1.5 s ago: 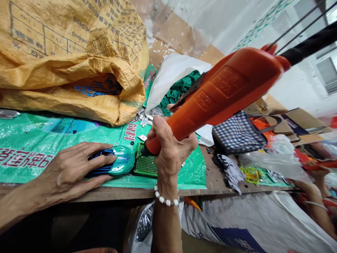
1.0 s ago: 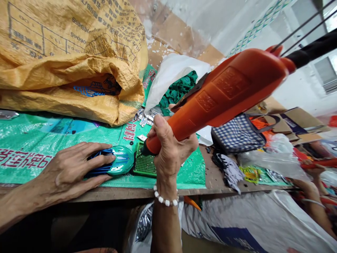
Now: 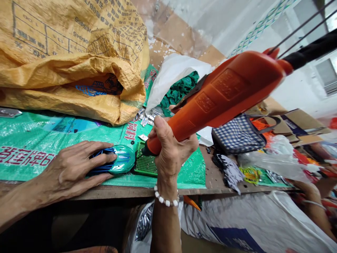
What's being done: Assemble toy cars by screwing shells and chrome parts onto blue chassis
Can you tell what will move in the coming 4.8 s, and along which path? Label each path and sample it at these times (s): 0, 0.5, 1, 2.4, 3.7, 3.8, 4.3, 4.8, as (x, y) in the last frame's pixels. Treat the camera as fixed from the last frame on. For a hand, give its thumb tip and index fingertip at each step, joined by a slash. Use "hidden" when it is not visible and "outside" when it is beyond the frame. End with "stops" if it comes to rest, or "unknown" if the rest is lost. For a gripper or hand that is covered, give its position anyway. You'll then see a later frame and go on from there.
orange electric screwdriver: (216, 98) (213, 98) hidden hidden (190, 77) (190, 78) (186, 79) (182, 81)
right hand: (156, 115)/(163, 123) (156, 113)/(163, 122) (160, 90)/(173, 97) (135, 84)/(152, 76) (135, 97)/(151, 82) (137, 96)/(150, 82) (134, 97)/(149, 85) (132, 101)/(148, 84)

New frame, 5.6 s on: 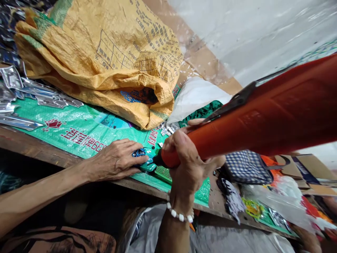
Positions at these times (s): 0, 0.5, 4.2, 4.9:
orange electric screwdriver: (247, 123) (260, 134) (241, 87) (241, 87)
toy car with teal shell and blue chassis: (141, 159) (141, 157) (129, 162) (133, 162)
chrome side panel: hidden hidden (139, 164) (148, 163)
left hand: (140, 166)/(146, 159) (136, 167)/(146, 157) (130, 171)/(137, 157) (130, 169)/(141, 153)
right hand: (175, 127)/(179, 131) (218, 132)/(220, 135) (143, 169)/(140, 162) (154, 168)/(151, 160)

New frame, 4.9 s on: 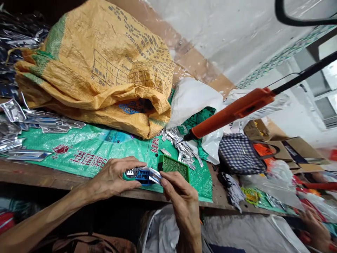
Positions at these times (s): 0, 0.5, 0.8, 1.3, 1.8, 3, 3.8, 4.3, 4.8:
chrome side panel: (155, 176) (144, 174) (147, 175) (146, 187) (146, 174) (145, 177) (145, 176) (145, 176) (144, 173)
left hand: (139, 182)/(147, 166) (137, 182)/(148, 166) (135, 180)/(149, 164) (136, 181)/(149, 168) (138, 181)/(149, 171) (139, 178)/(149, 168) (142, 175)/(147, 171) (148, 178)/(146, 169) (148, 177)/(144, 169)
right hand: (162, 180)/(158, 173) (152, 176)/(145, 171) (154, 176)/(155, 161) (150, 179)/(153, 171) (151, 172)/(156, 174) (154, 181)/(153, 181) (152, 182)/(151, 175) (187, 169)/(186, 163) (219, 106)/(234, 101)

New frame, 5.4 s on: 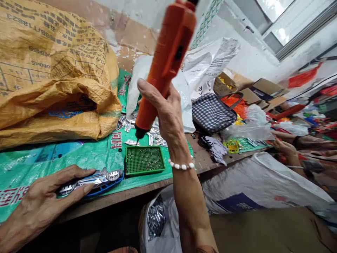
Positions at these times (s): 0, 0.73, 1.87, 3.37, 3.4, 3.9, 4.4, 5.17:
orange electric screwdriver: (163, 70) (199, 107) (162, 103) (57, 87) (58, 88) (65, 71) (174, 102) (164, 106)
right hand: (133, 83)/(141, 76) (158, 127)/(170, 114) (118, 134)/(136, 120) (55, 112)/(69, 102) (56, 112)/(69, 103) (48, 134)/(73, 106) (133, 126)/(144, 110) (125, 130)/(135, 122)

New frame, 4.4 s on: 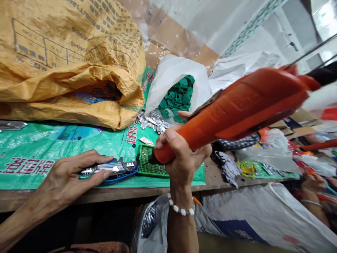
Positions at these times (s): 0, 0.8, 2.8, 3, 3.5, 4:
orange electric screwdriver: (232, 112) (212, 112) (169, 97) (168, 94) (241, 82) (211, 66)
toy car with teal shell and blue chassis: (109, 170) (109, 170) (107, 173) (108, 174) (108, 173) (67, 161)
left hand: (111, 169)/(112, 158) (110, 171)/(112, 159) (110, 171)/(112, 165) (110, 173)/(112, 166) (109, 172)/(113, 161) (66, 180)/(78, 172)
right hand: (169, 128)/(181, 112) (158, 130)/(168, 123) (72, 103)/(101, 72) (57, 113)/(108, 79) (147, 95)/(176, 75) (156, 155)/(182, 134)

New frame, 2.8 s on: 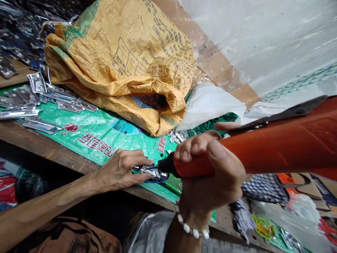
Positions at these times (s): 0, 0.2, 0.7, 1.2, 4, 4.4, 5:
orange electric screwdriver: (258, 148) (259, 146) (324, 158) (285, 127) stops
toy car with teal shell and blue chassis: (147, 172) (147, 173) (148, 173) (144, 156) hidden (139, 154) (139, 157)
left hand: (152, 172)/(152, 167) (151, 174)/(151, 168) (149, 172)/(152, 163) (137, 169)/(152, 169) unknown
right hand: (206, 135)/(220, 117) (197, 139)/(216, 119) (247, 143)/(262, 130) (209, 180)/(227, 168) (201, 180)/(197, 176) (202, 183)/(197, 177) (196, 173)/(195, 172)

